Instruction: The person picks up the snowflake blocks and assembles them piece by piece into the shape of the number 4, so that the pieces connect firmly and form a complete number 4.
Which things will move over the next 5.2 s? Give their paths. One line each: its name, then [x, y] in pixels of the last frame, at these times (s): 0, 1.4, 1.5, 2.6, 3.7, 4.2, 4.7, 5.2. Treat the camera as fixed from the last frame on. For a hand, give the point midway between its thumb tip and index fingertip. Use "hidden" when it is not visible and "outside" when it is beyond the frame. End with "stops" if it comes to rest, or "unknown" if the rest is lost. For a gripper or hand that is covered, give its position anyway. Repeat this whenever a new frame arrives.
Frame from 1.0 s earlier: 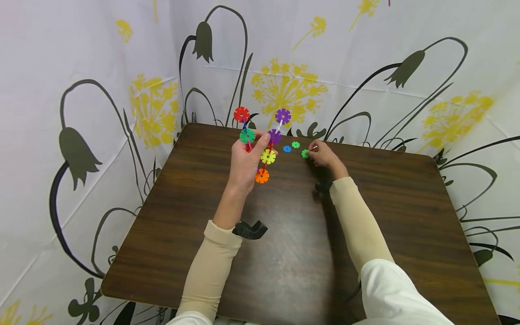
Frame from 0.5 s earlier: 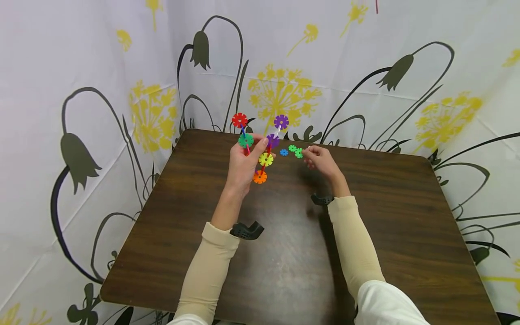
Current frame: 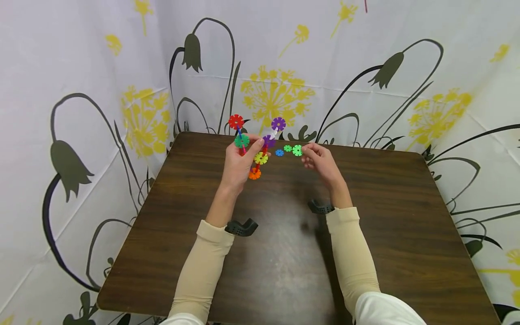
multicolored snowflake block assembly: [261, 155] [272, 158] [272, 158] [278, 165] [275, 166] [276, 167] [270, 168] [268, 167]
light green snowflake block: [297, 151] [288, 150] [288, 150] [292, 154] [290, 154] [291, 159] [284, 157] [283, 156]
left hand: [252, 141] [263, 147] [263, 147] [272, 153] [268, 151] [270, 155] [264, 155] [263, 153]
right hand: [291, 150] [284, 150] [284, 150] [288, 159] [291, 162] [297, 154] stops

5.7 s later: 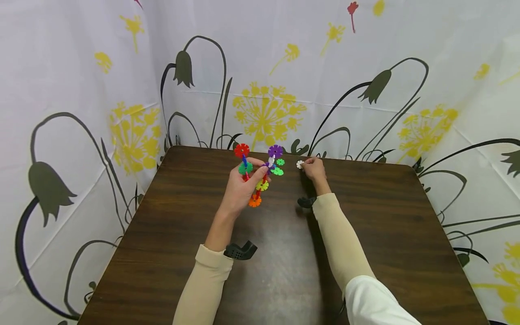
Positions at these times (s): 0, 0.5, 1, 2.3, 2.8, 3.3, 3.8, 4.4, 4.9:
multicolored snowflake block assembly: [262, 182] [262, 183] [262, 182] [260, 174] [263, 176] [265, 176] [266, 170] [266, 167] [259, 170]
light green snowflake block: [278, 172] [276, 171] [277, 171] [273, 162] [277, 163] [279, 161] [281, 159] [282, 159] [275, 161]
white snowflake block: [300, 164] [299, 162] [292, 158] [285, 164] [288, 163] [289, 162] [290, 158] [291, 158] [284, 162]
left hand: [256, 168] [256, 168] [256, 168] [252, 160] [255, 162] [257, 161] [251, 154] [249, 154] [244, 155]
right hand: [293, 165] [291, 163] [285, 159] [279, 164] [278, 164] [277, 163] [279, 159] [281, 159] [273, 163]

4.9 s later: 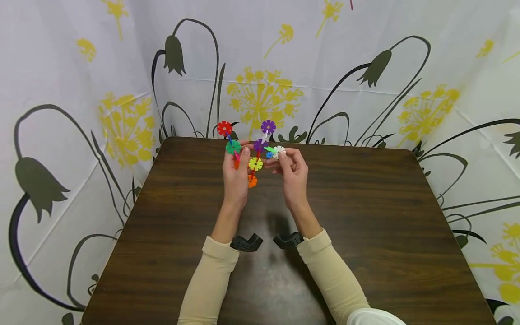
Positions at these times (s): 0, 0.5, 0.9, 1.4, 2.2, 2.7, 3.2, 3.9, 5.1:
multicolored snowflake block assembly: [254, 161] [251, 162] [247, 161] [248, 161] [243, 162] [245, 163] [246, 162] [246, 164] [251, 168]
light green snowflake block: [271, 151] [265, 152] [263, 151] [262, 151] [259, 152] [261, 153] [261, 153] [261, 154] [267, 163]
white snowflake block: [279, 152] [273, 155] [271, 154] [270, 157] [266, 157] [268, 158] [268, 158] [268, 159] [274, 170]
light green snowflake block: [277, 150] [277, 150] [277, 150] [277, 150] [277, 150] [276, 150] [276, 150] [278, 149] [268, 140]
right hand: [269, 153] [264, 158] [261, 158] [277, 155] [273, 152] [268, 149] [269, 151] [271, 150] [266, 141]

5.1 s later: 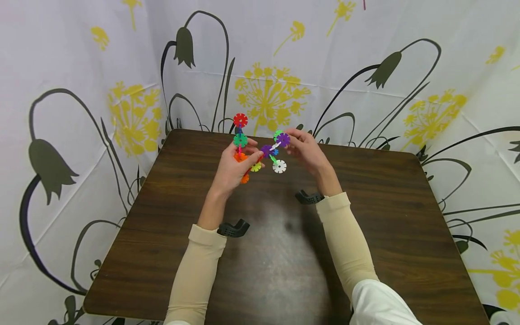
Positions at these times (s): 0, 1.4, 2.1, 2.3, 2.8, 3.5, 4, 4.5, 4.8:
multicolored snowflake block assembly: [257, 163] [258, 173] [261, 176] [261, 176] [260, 178] [260, 175] [262, 164] [261, 162] [259, 158]
light green snowflake block: [273, 159] [276, 174] [280, 182] [280, 182] [276, 183] [275, 180] [277, 173] [276, 170] [277, 165]
white snowflake block: [279, 166] [281, 183] [284, 190] [284, 191] [281, 193] [279, 191] [280, 184] [279, 180] [278, 175]
light green snowflake block: [278, 135] [265, 154] [269, 160] [270, 160] [269, 161] [270, 158] [276, 150] [273, 149] [274, 145]
left hand: [249, 149] [254, 160] [259, 165] [259, 165] [259, 165] [257, 159] [249, 150] stops
right hand: [272, 137] [257, 150] [261, 155] [263, 157] [260, 167] [262, 165] [267, 158] [266, 156] [267, 153]

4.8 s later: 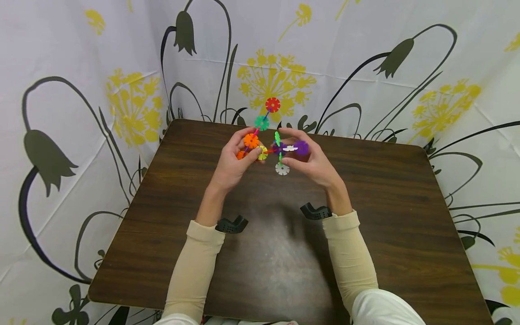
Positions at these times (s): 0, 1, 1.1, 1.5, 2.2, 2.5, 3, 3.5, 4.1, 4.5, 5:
light green snowflake block: [280, 159] [272, 157] [272, 160] [271, 156] [270, 153] [271, 156] [274, 159] [280, 160] stops
white snowflake block: [282, 169] [271, 164] [271, 167] [270, 163] [269, 161] [268, 163] [272, 167] [278, 167] stops
light green snowflake block: [278, 138] [272, 140] [274, 141] [270, 138] [267, 135] [271, 137] [275, 141] [283, 141] stops
blue snowflake block: [277, 142] [277, 142] [277, 142] hidden hidden hidden [293, 126] [294, 127] [289, 129] [286, 132] [283, 131]
right hand: [271, 147] [273, 145] [273, 145] [269, 145] [269, 145] [274, 145] [289, 128] [289, 125] [283, 125] [279, 128] [273, 144]

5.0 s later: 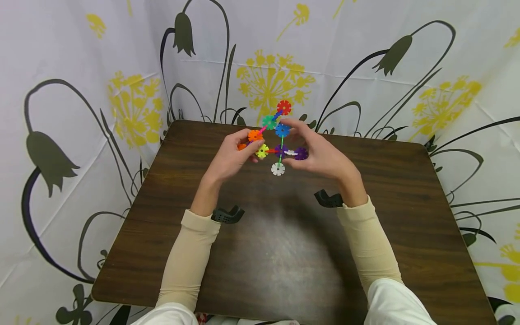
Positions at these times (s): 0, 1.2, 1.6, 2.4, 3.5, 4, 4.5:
multicolored snowflake block assembly: [263, 150] [259, 151] [259, 151] [261, 147] [272, 157] [275, 166] [274, 174]
light green snowflake block: [279, 161] [276, 161] [275, 162] [279, 156] [286, 167] [289, 175] [288, 181]
white snowflake block: [278, 169] [273, 170] [272, 172] [278, 165] [284, 175] [288, 182] [288, 187]
light green snowflake block: [282, 142] [279, 143] [279, 144] [280, 137] [289, 151] [291, 161] [287, 168]
blue snowflake block: [282, 130] [282, 133] [279, 134] [281, 126] [290, 142] [291, 153] [285, 162]
left hand: [254, 143] [249, 144] [250, 144] [250, 142] [262, 151] [266, 161] [260, 169]
right hand: [272, 142] [272, 144] [269, 145] [281, 149] [285, 161] [287, 169] [283, 173]

